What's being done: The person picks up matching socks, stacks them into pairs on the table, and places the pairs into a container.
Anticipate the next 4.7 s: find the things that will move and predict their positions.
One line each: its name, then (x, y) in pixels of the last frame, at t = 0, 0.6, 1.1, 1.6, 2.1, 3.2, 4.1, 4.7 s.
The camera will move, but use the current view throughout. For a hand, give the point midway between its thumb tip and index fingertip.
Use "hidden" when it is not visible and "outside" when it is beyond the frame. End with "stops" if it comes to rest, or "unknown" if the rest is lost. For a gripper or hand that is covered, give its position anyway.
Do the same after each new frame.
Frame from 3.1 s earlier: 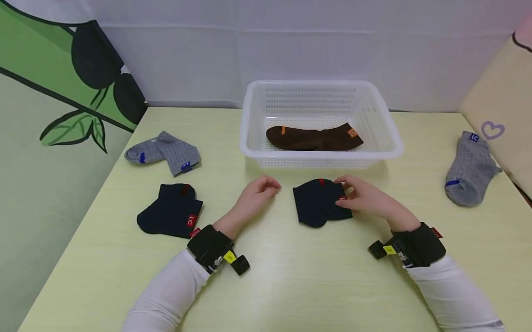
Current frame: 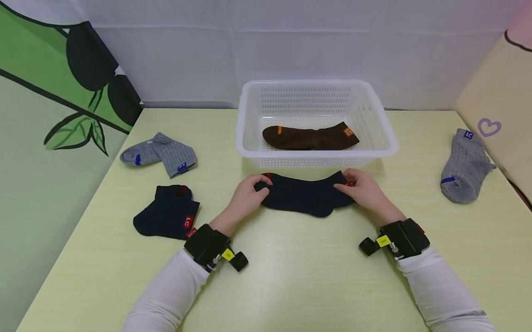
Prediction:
navy sock with red logo: (167, 214) (167, 214) (167, 214) (167, 214) (167, 214) (167, 214) (181, 212) (208, 219)
left hand: (262, 186) (270, 186) (275, 202) (276, 204) (275, 200) (255, 185) (166, 207) (197, 214)
right hand: (331, 183) (338, 181) (320, 198) (321, 198) (321, 194) (343, 170) stops

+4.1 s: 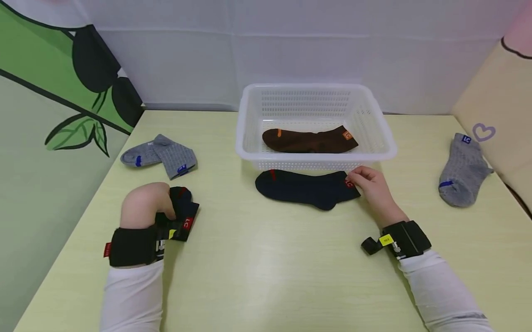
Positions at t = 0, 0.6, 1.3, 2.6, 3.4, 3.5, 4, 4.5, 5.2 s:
navy sock with red logo: (180, 213) (208, 220) (244, 236) (286, 249) (298, 244) (302, 247) (305, 249) (329, 228) (311, 234)
left hand: (166, 208) (196, 215) (236, 227) (265, 238) (271, 230) (275, 233) (278, 238) (276, 232) (265, 222)
right hand: (340, 175) (340, 175) (340, 175) (297, 243) (302, 226) (299, 226) (315, 222) (340, 197) (336, 216)

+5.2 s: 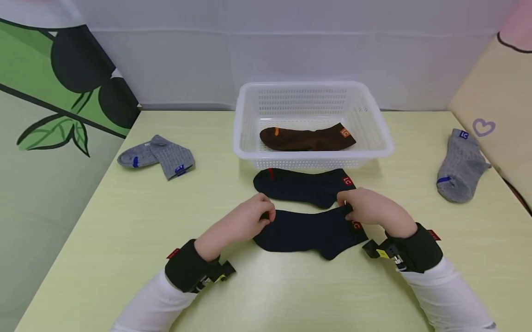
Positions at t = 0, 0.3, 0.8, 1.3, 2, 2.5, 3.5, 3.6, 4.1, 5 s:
navy sock with red logo: (310, 232) (310, 233) (307, 232) (305, 230) (310, 233) (310, 236) (307, 188) stops
left hand: (263, 221) (266, 221) (272, 248) (273, 249) (251, 222) (252, 218) (245, 178) (246, 182) (255, 177) (256, 178)
right hand: (334, 214) (333, 214) (323, 236) (323, 240) (344, 226) (342, 225) (338, 182) (339, 178) (341, 177) (338, 184)

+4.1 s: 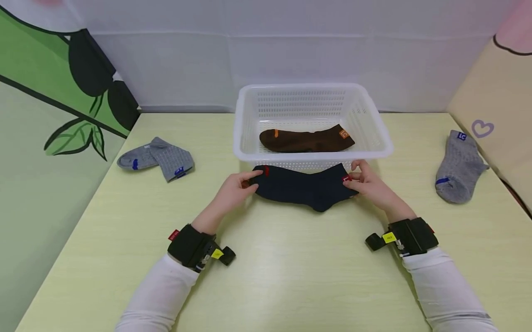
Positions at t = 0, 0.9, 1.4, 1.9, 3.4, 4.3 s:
navy sock with red logo: (304, 187) (305, 188) (305, 189) (305, 189) (307, 199) (306, 190)

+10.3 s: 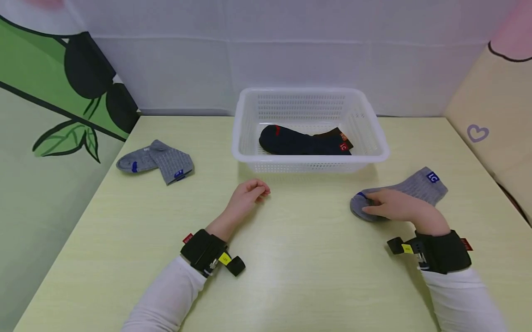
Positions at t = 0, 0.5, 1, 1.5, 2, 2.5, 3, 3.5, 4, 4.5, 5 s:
gray sock with blue logo: (403, 194) (370, 199) (343, 205) (334, 210) (330, 208) (314, 207) (317, 207) (316, 206) (312, 194) stops
left hand: (260, 188) (260, 188) (260, 188) (260, 188) (263, 188) (268, 195) (271, 199) (266, 198) (256, 182) (255, 187) (255, 190)
right hand: (354, 203) (324, 214) (306, 223) (352, 196) (349, 201) (334, 205) (340, 197) (346, 199) (348, 180) (342, 188) (343, 189)

